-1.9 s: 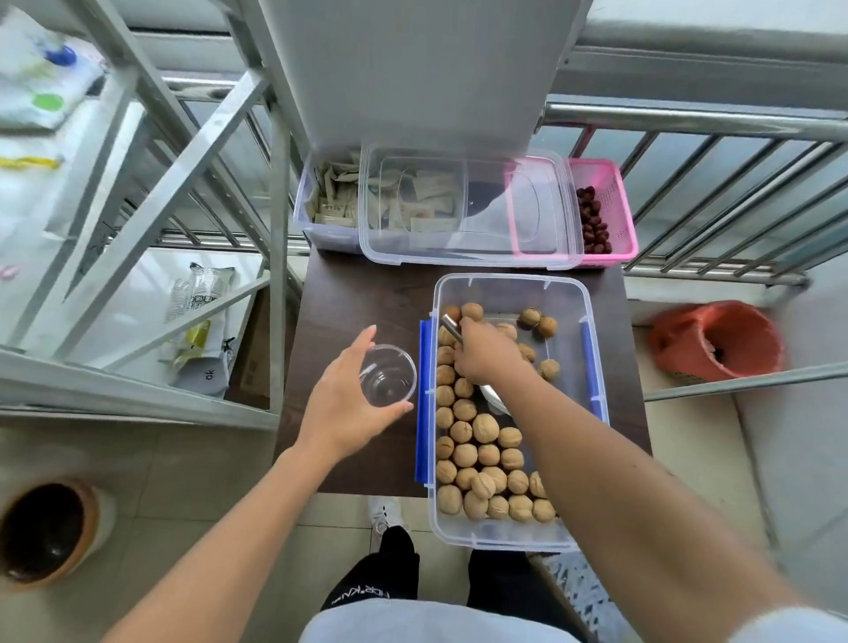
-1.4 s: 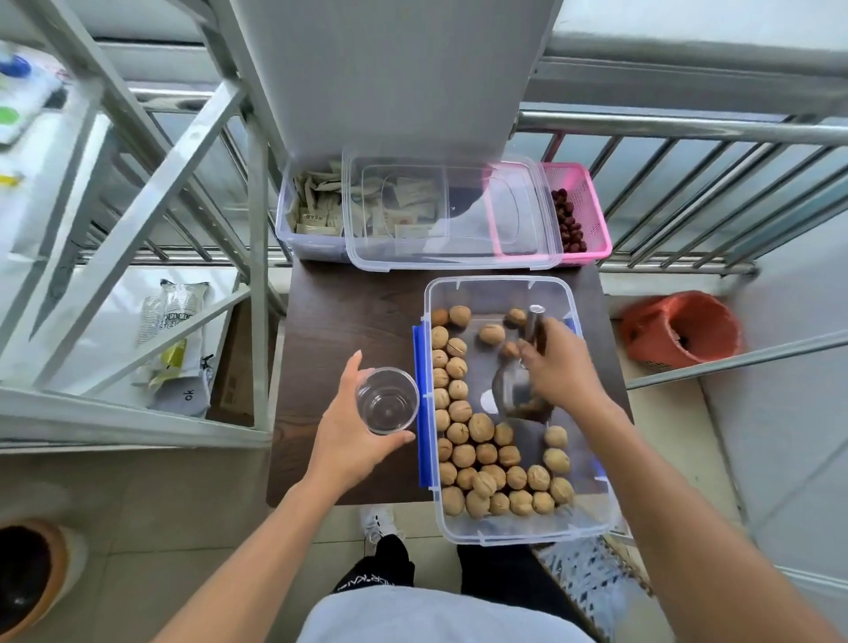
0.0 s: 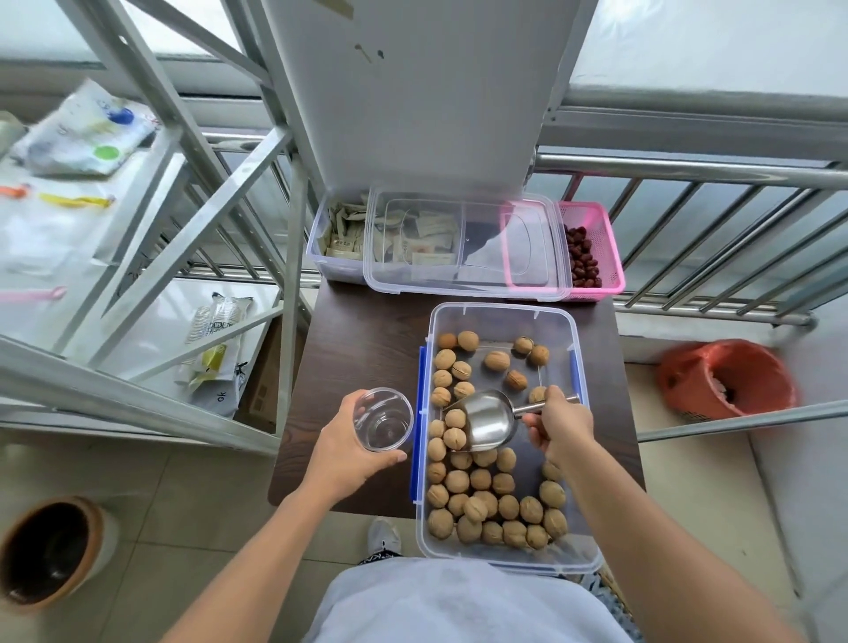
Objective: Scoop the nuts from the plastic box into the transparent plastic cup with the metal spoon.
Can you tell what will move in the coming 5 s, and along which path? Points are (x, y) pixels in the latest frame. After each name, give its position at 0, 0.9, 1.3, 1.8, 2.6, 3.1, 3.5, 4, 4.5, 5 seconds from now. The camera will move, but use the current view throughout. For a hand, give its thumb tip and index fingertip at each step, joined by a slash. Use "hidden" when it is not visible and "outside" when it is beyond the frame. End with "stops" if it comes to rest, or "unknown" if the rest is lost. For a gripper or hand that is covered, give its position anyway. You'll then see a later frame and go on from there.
metal scoop: (493, 419) (503, 403) (484, 386) (462, 386) (512, 403) (491, 426) (485, 410) (482, 408) (484, 399) (487, 391)
scoopful of four walnuts: (456, 424) (457, 397) (466, 386) (390, 410) (384, 421) stops
scoopful of two walnuts: hidden hidden hidden hidden (448, 395) (448, 395) (449, 388) (448, 382) (458, 375) (474, 382)
left hand: (405, 458)/(376, 393) (409, 444)/(377, 380) (415, 442)/(387, 378) (412, 446)/(390, 385) (409, 449)/(382, 387) (409, 447)/(380, 385) stops
right hand: (549, 392)/(536, 407) (562, 405)/(555, 409) (558, 378)/(547, 390) (538, 358)/(518, 382) (569, 397)/(552, 396) (524, 447)/(530, 458) (515, 431)/(514, 455) (512, 434)/(525, 461) (509, 428)/(512, 455) (519, 428)/(510, 446)

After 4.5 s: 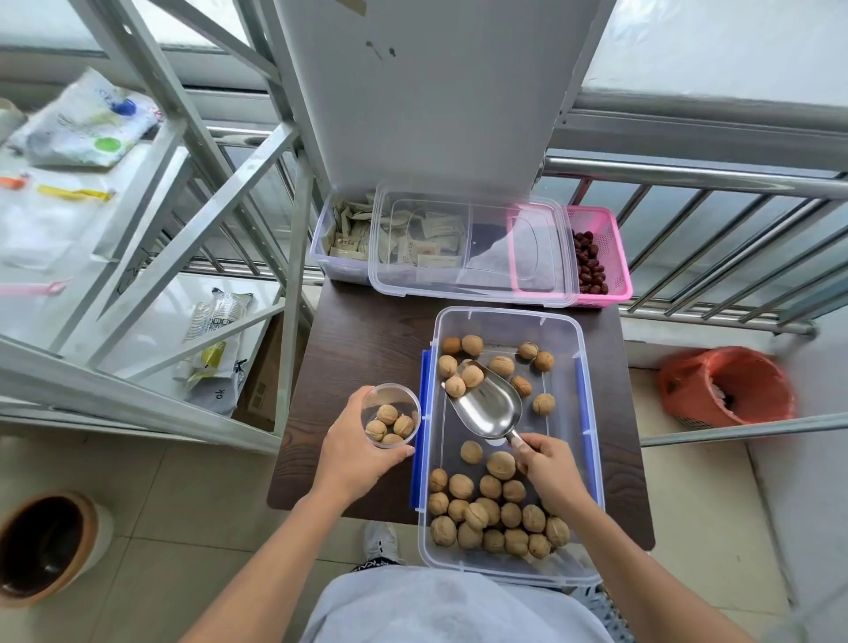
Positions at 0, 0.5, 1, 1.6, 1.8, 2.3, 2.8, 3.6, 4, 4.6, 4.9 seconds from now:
metal scoop: (489, 406) (492, 398) (456, 410) (461, 410) (474, 387) (511, 418) (502, 398) (495, 380) (488, 372) (505, 375) (511, 385)
scoopful of two walnuts: (464, 382) (481, 391) (460, 422) (388, 414) (392, 415) hidden hidden hidden hidden hidden hidden
scoopful of three walnuts: hidden hidden hidden hidden hidden (468, 359) (468, 359) (470, 350) (468, 352) (494, 354) (512, 381)
right hand: (513, 436)/(516, 464) (524, 437)/(516, 455) (500, 427)/(501, 448) (506, 421)/(521, 444) (518, 405)/(520, 429) (540, 432)/(546, 459) (524, 422)/(527, 445) (514, 398)/(514, 418) (506, 389)/(506, 408) (526, 409)/(520, 434) (538, 416)/(536, 446)

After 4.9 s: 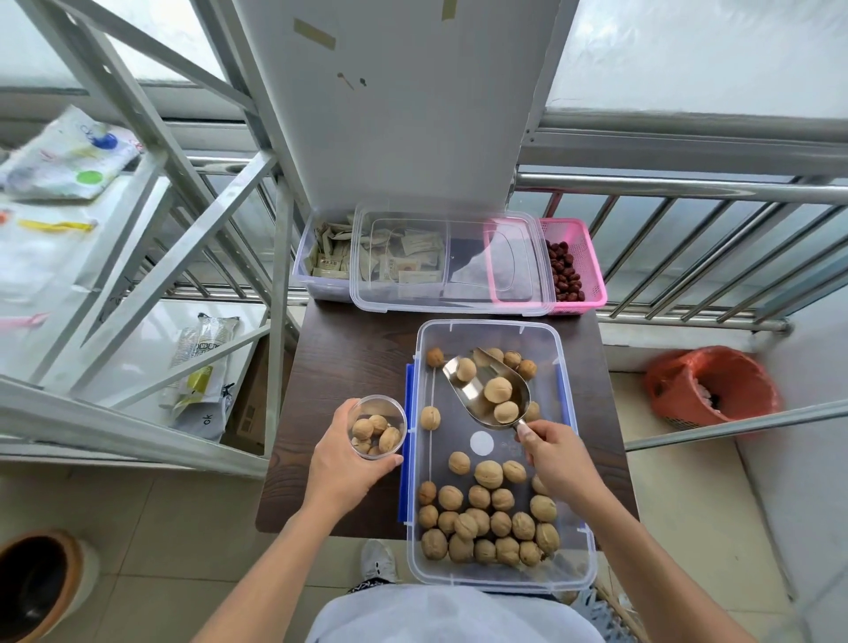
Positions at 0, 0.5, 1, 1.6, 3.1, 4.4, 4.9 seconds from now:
transparent plastic cup: (376, 427) (376, 428) (374, 433) (368, 421) (373, 431) (364, 415) (345, 414)
metal scoop: (493, 394) (457, 419) (451, 441) (502, 386) (490, 379) (482, 385) (499, 471)
scoopful of three walnuts: (490, 390) (454, 421) (389, 432) (366, 426) hidden hidden hidden
scoopful of two walnuts: hidden (493, 379) (493, 379) hidden (479, 354) (370, 420) hidden
left hand: (402, 461)/(367, 401) (402, 463)/(371, 405) (401, 469)/(372, 411) (395, 448)/(355, 399) (402, 465)/(364, 407) (399, 447)/(357, 404) (376, 439)/(325, 397)
right hand: (520, 423)/(520, 453) (497, 437)/(510, 469) (495, 445)/(525, 475) (534, 412)/(547, 447) (505, 416)/(496, 430) (520, 402)/(530, 431) (526, 471)/(544, 484)

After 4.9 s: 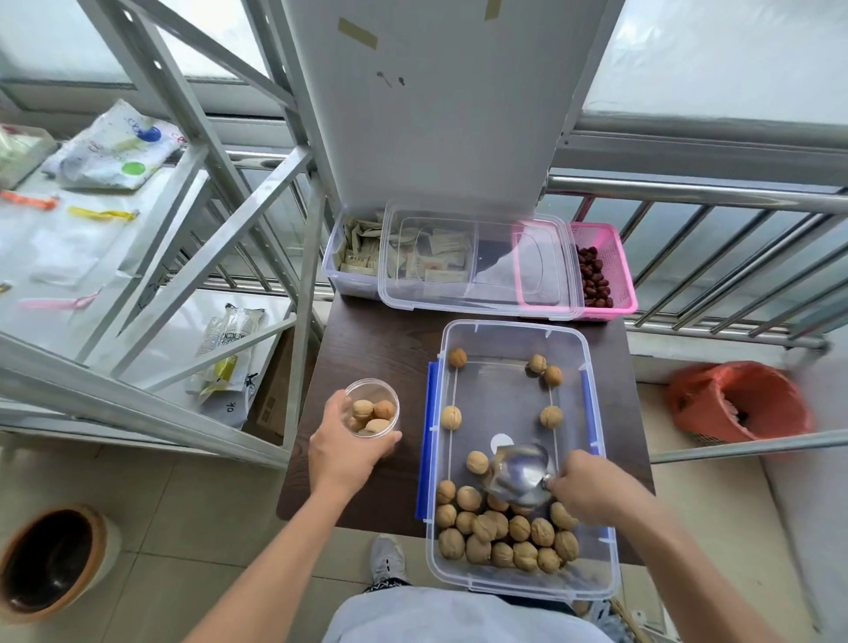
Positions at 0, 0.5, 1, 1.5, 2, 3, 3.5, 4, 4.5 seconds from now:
transparent plastic cup: (370, 408) (392, 413) (394, 415) (393, 413) (395, 413) (387, 408) (387, 409) (385, 406) (393, 407)
metal scoop: (522, 475) (487, 429) (482, 411) (480, 380) (502, 378) (490, 398) (519, 424) (487, 380) (482, 376)
scoopful of two walnuts: hidden hidden hidden hidden hidden hidden (487, 361) (466, 354) (468, 361)
walnut: (477, 463) (452, 405) (454, 392) (456, 365) (484, 354) (395, 418) hidden hidden hidden
left hand: (400, 435)/(350, 391) (420, 445)/(375, 391) (422, 448)/(379, 393) (421, 445)/(378, 393) (422, 445)/(381, 392) (417, 438)/(383, 390) (418, 437)/(378, 395) (416, 427)/(372, 392) (422, 433)/(376, 387)
right hand: (550, 476)/(568, 491) (516, 448)/(523, 467) (516, 429)/(518, 436) (504, 400)/(508, 422) (529, 411)/(524, 434) (535, 407)/(568, 442) (548, 441)/(558, 462) (508, 407)/(502, 419) (507, 415)/(503, 433)

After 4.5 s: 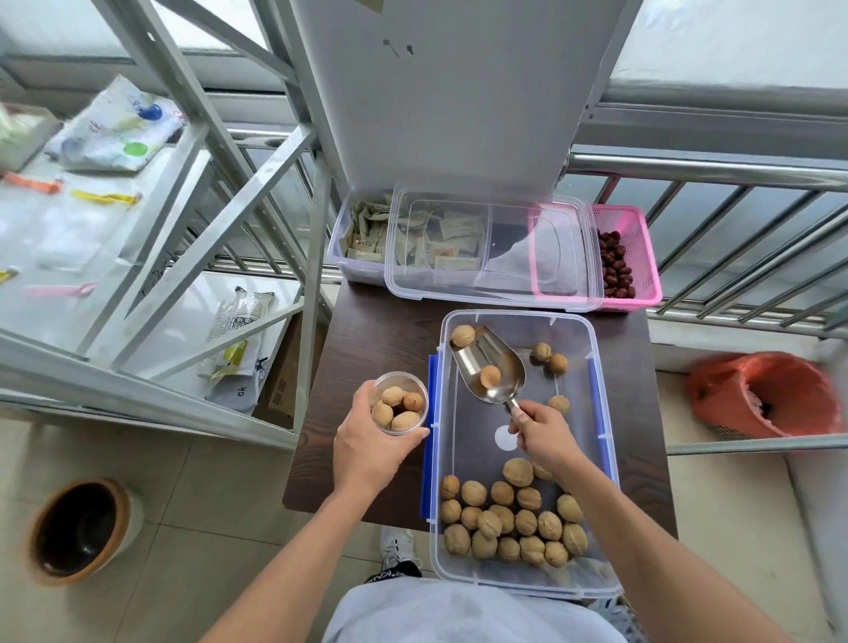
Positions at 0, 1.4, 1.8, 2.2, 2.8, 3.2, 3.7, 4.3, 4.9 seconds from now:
metal scoop: (492, 370) (568, 431) (564, 431) (563, 449) (562, 430) (559, 414) (553, 391) (529, 376) (511, 376)
scoopful of two walnuts: (477, 357) (385, 402) hidden hidden hidden hidden hidden hidden hidden
scoopful of two walnuts: hidden hidden hidden (568, 386) (568, 386) (568, 386) (549, 358) (521, 357) (502, 361)
right hand: (518, 411)/(512, 430) (599, 456)/(612, 476) (596, 461)/(595, 476) (581, 474)/(584, 488) (580, 459)/(580, 472) (573, 454)/(574, 467) (564, 436)/(561, 442) (547, 421)/(542, 423) (540, 418)/(534, 425)

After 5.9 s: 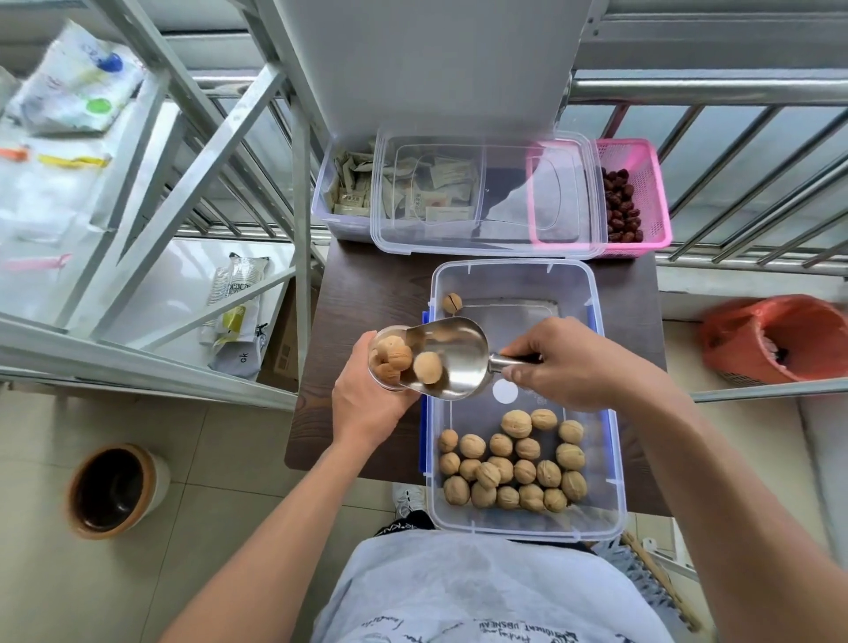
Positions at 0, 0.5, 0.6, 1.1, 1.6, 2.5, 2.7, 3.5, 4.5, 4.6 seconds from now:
metal scoop: (452, 358) (476, 357) (475, 365) (500, 343) (519, 348) (489, 318) (490, 317) (472, 345) (521, 398) (519, 409)
scoopful of two walnuts: (411, 359) (391, 354) (394, 360) (400, 360) hidden hidden hidden hidden hidden hidden
walnut: (452, 304) (452, 304) (452, 304) (452, 304) (452, 304) (467, 286) (500, 306) (470, 344) (396, 338) (397, 338)
left hand: (431, 382)/(401, 341) (428, 385)/(378, 336) (427, 388)/(380, 339) (427, 385)/(375, 337) (429, 385)/(378, 336) (429, 378)/(379, 329) (429, 378)/(378, 328) (427, 378)/(379, 329) stops
right hand: (506, 365)/(525, 385) (532, 369)/(525, 378) (532, 378)/(523, 383) (551, 364)/(540, 369) (549, 367)/(553, 392) (521, 356)/(515, 366) (527, 355)/(524, 367) (520, 349)/(547, 370) (563, 393)/(567, 397) (563, 400)/(566, 404)

